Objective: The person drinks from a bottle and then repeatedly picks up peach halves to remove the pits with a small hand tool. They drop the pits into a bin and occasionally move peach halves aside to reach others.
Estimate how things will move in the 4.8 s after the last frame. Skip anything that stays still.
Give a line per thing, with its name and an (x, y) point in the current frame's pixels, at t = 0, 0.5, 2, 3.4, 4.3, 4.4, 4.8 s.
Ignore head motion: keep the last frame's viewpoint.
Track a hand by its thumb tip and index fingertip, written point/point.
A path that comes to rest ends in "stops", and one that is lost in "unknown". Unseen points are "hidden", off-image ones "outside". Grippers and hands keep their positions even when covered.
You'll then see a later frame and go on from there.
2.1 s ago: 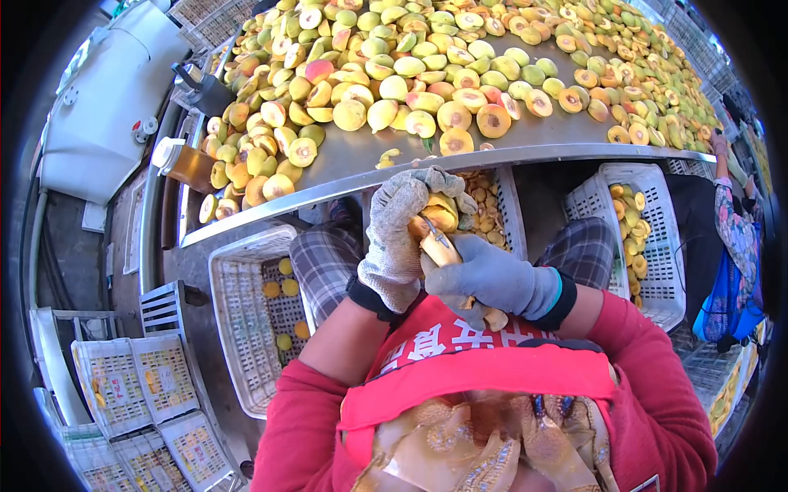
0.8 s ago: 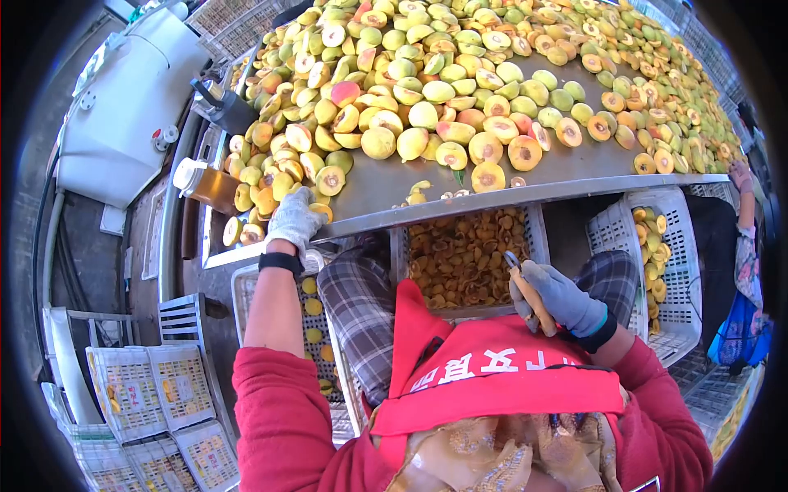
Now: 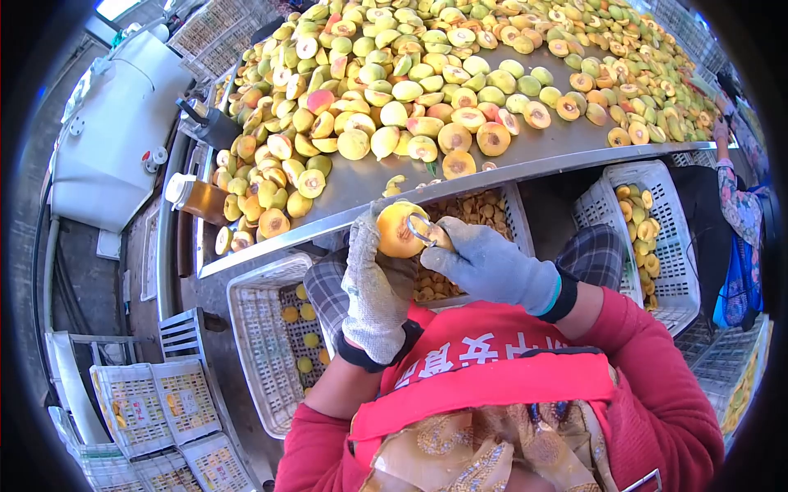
wooden-handled pitting tool: (441, 242) (436, 255) (457, 252) (475, 251) (494, 254) (495, 251) (498, 245)
yellow peach half: (400, 230) (404, 250) (411, 243) (399, 235) (417, 252) (419, 249) (423, 255)
left hand: (364, 222)/(385, 203) (382, 254)/(386, 216) (372, 221)/(403, 206) (353, 208)/(392, 196) (408, 235)/(415, 233) (411, 233)/(419, 231) (418, 240)/(421, 236)
right hand: (425, 260)/(436, 241) (422, 274)/(422, 243) (446, 277)/(447, 249) (455, 247)/(454, 255) (472, 243)/(477, 251) (471, 236)/(476, 245) (477, 231)/(482, 239)

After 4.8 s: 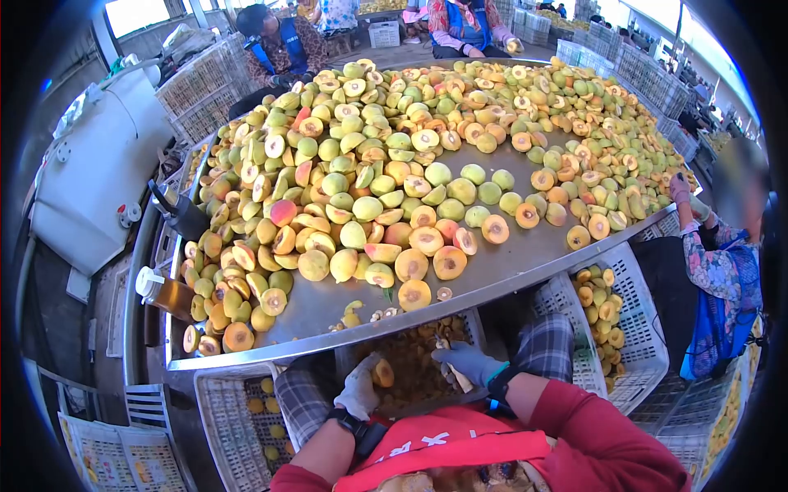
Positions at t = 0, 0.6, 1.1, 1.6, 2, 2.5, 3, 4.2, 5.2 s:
yellow peach half: (382, 373) (380, 373) (376, 377) (377, 376) (375, 377) (372, 378) (391, 375) (411, 356) (433, 350)
left hand: (377, 360)/(380, 353) (380, 379)/(375, 355) (380, 382)/(371, 358) (386, 387)/(376, 361) (378, 389)/(374, 363) (373, 371)/(375, 362) (385, 383)/(389, 352) (383, 344)/(417, 336) (430, 344)/(430, 328)
right hand: (432, 354)/(437, 359) (436, 353)/(439, 360) (436, 353)/(440, 361) (436, 353)/(440, 356) (438, 352)/(442, 357) (440, 350)/(443, 361) (437, 358)/(441, 362) (451, 374)/(454, 372) (442, 373)/(440, 354)

